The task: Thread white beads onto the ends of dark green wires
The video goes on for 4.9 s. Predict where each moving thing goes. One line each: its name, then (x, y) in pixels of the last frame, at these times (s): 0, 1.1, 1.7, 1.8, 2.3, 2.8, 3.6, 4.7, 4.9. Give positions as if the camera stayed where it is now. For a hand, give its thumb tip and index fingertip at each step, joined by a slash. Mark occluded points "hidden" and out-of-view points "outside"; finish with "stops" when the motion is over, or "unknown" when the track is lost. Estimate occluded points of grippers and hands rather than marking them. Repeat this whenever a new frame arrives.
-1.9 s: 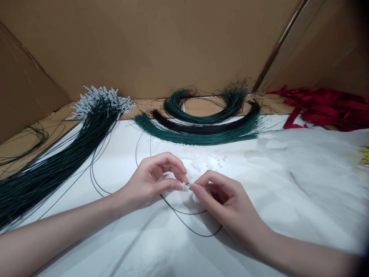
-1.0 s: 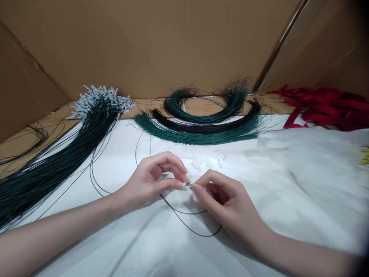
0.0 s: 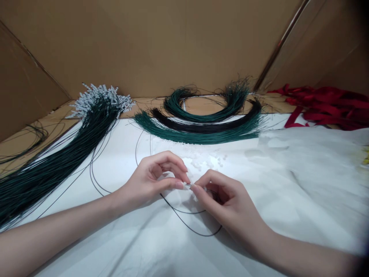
left hand: (186, 185)/(184, 173) (188, 189)/(185, 176) (188, 189)/(186, 177) (188, 189)/(186, 177) (187, 190)/(184, 177) (187, 189)/(185, 177) (188, 189)/(185, 177) (187, 190)/(189, 183) (184, 185)/(188, 179)

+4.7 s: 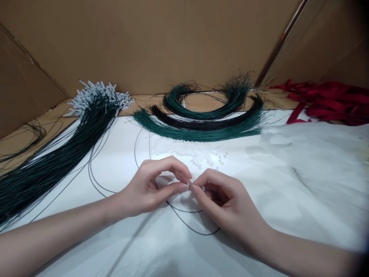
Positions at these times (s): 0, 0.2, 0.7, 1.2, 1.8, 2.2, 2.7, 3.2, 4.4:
small white bead: hidden hidden hidden hidden (174, 155) (184, 174) (188, 181) stops
left hand: (187, 188)/(189, 181) (184, 183)/(188, 177) (183, 187)/(189, 180) (175, 161)/(177, 158) (172, 152)/(171, 155) (184, 170)/(181, 172) (187, 181)/(190, 179) (187, 182)/(190, 178) (188, 184)/(187, 175)
right hand: (192, 187)/(196, 200) (192, 187)/(197, 199) (195, 193)/(191, 193) (193, 188)/(196, 199) (191, 189)/(196, 200) (194, 181)/(198, 191) (195, 180)/(198, 190) (195, 179)/(197, 190) (195, 182)/(198, 194)

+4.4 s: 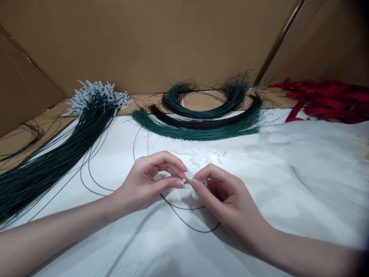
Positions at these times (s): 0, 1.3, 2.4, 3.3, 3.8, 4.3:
small white bead: (184, 182) (186, 183) (186, 184) (192, 179) (193, 182) hidden
left hand: (186, 183)/(185, 174) (185, 184)/(185, 175) (185, 184)/(185, 175) (182, 182)/(188, 178) (180, 185)/(187, 179) (175, 157)/(176, 155)
right hand: (193, 181)/(196, 192) (192, 184)/(196, 196) (190, 185)/(193, 196) (194, 183)/(193, 181) (191, 187)/(189, 188) (190, 185)/(190, 196)

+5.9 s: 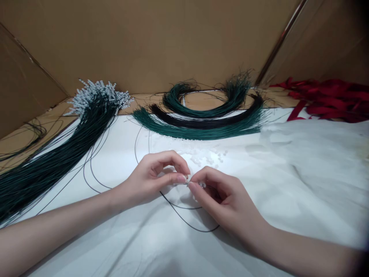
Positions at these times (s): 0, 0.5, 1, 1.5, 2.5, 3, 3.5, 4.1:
left hand: (187, 179)/(188, 177) (185, 182)/(185, 171) (188, 186)/(187, 173) (187, 186)/(189, 170) (183, 188)/(192, 177) (183, 186)/(190, 173) (182, 184)/(192, 171) (181, 183)/(189, 173)
right hand: (191, 185)/(193, 194) (193, 182)/(195, 193) (192, 183)/(194, 194) (193, 184)/(196, 195) (192, 187)/(195, 196) (190, 186)/(194, 197) (194, 181)/(198, 181) (191, 187)/(193, 189)

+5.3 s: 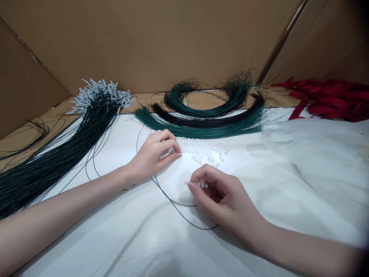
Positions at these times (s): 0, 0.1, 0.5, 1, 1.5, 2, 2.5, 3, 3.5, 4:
small white bead: hidden hidden (182, 156) (188, 174) (190, 176) (188, 179) stops
left hand: (180, 153)/(179, 155) (180, 153)/(180, 154) (179, 153)/(178, 156) (187, 174)/(185, 170) (191, 177)/(189, 168) (189, 181)/(188, 168) stops

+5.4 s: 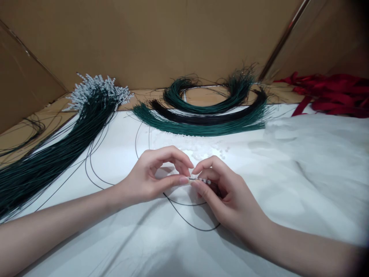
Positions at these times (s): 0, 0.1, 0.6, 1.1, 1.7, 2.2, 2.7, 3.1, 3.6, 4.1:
left hand: (189, 181)/(190, 169) (189, 181)/(191, 170) (187, 177)/(192, 169) (186, 179)/(190, 165) (186, 163)/(190, 165) (190, 178)/(183, 177) (187, 168)/(184, 177) (193, 170)/(183, 185) (195, 170)/(188, 193) (196, 172)/(190, 197)

